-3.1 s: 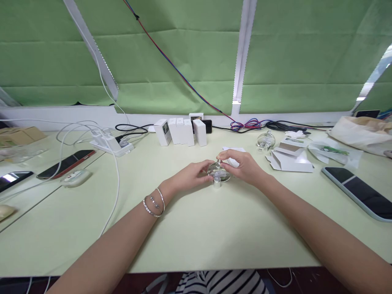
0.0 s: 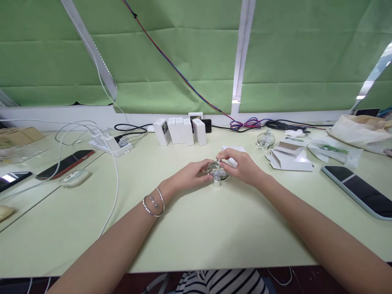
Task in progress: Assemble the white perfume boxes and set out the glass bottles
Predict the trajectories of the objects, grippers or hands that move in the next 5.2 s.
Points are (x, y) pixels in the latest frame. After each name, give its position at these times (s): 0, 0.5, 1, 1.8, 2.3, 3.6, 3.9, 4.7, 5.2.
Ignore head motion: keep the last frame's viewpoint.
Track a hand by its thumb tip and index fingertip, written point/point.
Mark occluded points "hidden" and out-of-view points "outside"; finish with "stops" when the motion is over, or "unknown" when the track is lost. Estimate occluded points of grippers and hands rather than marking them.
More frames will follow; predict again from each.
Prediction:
silver perfume cap: (217, 181) (217, 181) (217, 181) (213, 169) (210, 159) (212, 158) (214, 157) (213, 159) (213, 160)
left hand: (213, 177)/(218, 167) (212, 177)/(218, 167) (211, 173)/(208, 162) (219, 184)/(219, 187) (210, 164)/(208, 152) (212, 174)/(213, 150) (212, 174)/(214, 150) stops
right hand: (222, 164)/(219, 163) (222, 164)/(218, 160) (221, 167)/(219, 151) (223, 163)/(216, 160) (219, 175)/(214, 166) (219, 174)/(213, 149) (219, 174)/(213, 150) stops

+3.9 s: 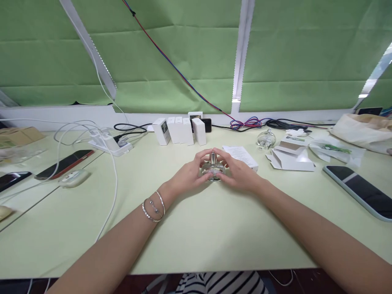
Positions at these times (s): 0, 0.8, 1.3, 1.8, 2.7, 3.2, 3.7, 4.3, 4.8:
white perfume box with printed text: (241, 157) (241, 157) (241, 157) (241, 157) (236, 157) (224, 149) (218, 151) (214, 152) (209, 151)
left hand: (211, 175)/(213, 151) (212, 175)/(213, 152) (212, 176)/(213, 154) (211, 176)/(212, 159) (211, 175)/(211, 155) (210, 175)/(211, 154) (210, 172)/(203, 142) (207, 165)/(203, 145) (202, 161)/(205, 153)
right hand: (218, 175)/(212, 150) (218, 175)/(212, 151) (218, 175)/(211, 153) (217, 176)/(211, 157) (229, 160)/(240, 147) (221, 163)/(241, 134) (222, 162)/(229, 150) (223, 163)/(226, 153) (223, 160)/(226, 151)

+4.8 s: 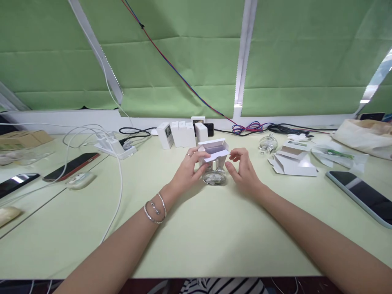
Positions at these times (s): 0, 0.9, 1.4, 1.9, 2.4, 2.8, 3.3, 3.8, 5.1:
round glass perfume bottle: (214, 177) (216, 182) (221, 157) (222, 160) (222, 162) (221, 161) (218, 162) hidden hidden
silver perfume cap: (214, 164) (238, 206) (235, 154) (233, 152) (228, 152) (226, 156) hidden hidden hidden
white perfume box with printed text: (213, 155) (223, 160) (221, 167) (223, 173) (223, 171) (222, 171) (221, 171) stops
left hand: (206, 165)/(210, 157) (210, 176)/(216, 169) (208, 171)/(211, 169) (213, 177)/(214, 155) (215, 174)/(215, 155) (213, 174)/(216, 155) (214, 174)/(214, 153) (215, 174)/(208, 155) (213, 170)/(215, 160)
right hand: (227, 164)/(229, 155) (232, 185)/(227, 189) (236, 163)/(239, 144) (238, 165)/(232, 144) (230, 170)/(226, 145) (231, 168)/(223, 149) (229, 168)/(221, 162) (230, 165)/(224, 154) (228, 163)/(227, 159)

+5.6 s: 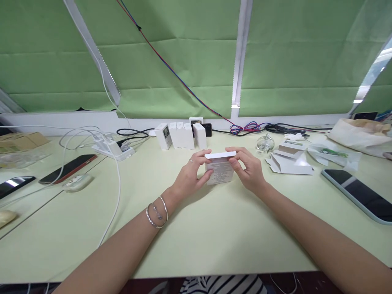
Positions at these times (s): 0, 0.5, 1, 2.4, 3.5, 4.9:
white perfume box with printed text: (220, 168) (221, 169) (220, 169) (219, 169) (206, 137) (208, 136)
left hand: (211, 171)/(210, 164) (210, 171)/(210, 162) (210, 170)/(211, 158) (209, 169)/(209, 163) (204, 173)/(204, 164) (209, 163)/(209, 163)
right hand: (232, 159)/(233, 167) (230, 159)/(236, 157) (231, 159)/(229, 159) (230, 162)/(228, 161) (211, 146)/(213, 130) (216, 161)/(214, 152)

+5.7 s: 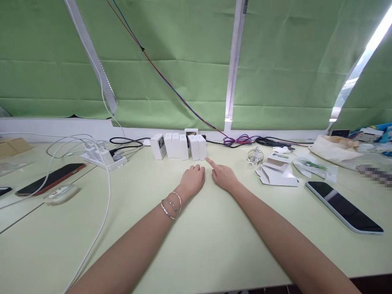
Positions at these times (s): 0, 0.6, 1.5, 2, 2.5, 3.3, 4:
left hand: (203, 173)/(202, 173) (203, 174)/(204, 170) (203, 174)/(206, 167) (204, 175)/(206, 172) (203, 174)/(206, 166) (204, 175)/(205, 175) (204, 175)/(205, 175)
right hand: (213, 171)/(206, 158) (208, 169)/(210, 174) (212, 173)/(207, 169) (212, 173)/(208, 173) (212, 173)/(206, 168) (306, 162)/(303, 158) (289, 160)/(299, 155)

